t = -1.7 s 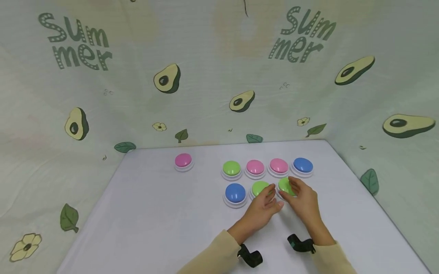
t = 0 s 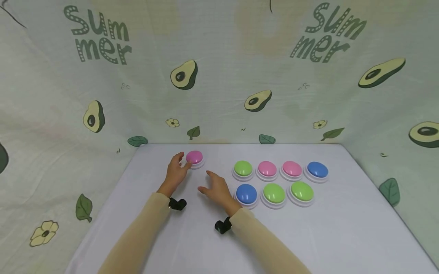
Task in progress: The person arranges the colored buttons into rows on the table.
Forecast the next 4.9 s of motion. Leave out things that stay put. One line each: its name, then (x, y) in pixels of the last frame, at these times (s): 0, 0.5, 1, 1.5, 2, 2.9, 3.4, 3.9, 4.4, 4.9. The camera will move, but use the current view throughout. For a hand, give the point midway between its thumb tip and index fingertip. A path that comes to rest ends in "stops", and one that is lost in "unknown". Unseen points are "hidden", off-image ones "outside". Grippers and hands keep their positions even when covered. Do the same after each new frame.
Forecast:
pink button with white base: (195, 158) (195, 158) (196, 159) (201, 163) (203, 167) (207, 169) (224, 164) (254, 162) (286, 168) (317, 176)
left hand: (186, 158) (191, 158) (195, 159) (199, 165) (198, 170) (201, 172) (218, 167) (249, 166) (280, 173) (312, 185)
right hand: (203, 181) (203, 180) (203, 180) (206, 179) (208, 177) (213, 173) (231, 167) (263, 166) (295, 173) (326, 181)

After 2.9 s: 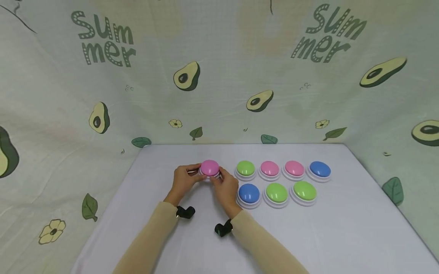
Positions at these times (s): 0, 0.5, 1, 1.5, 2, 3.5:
pink button with white base: (209, 169) (227, 164) (257, 162) (288, 167) (319, 176) (335, 189)
left hand: (204, 172) (221, 167) (251, 165) (282, 172) (315, 184) (340, 204)
right hand: (216, 173) (233, 167) (265, 165) (297, 172) (328, 180) (343, 193)

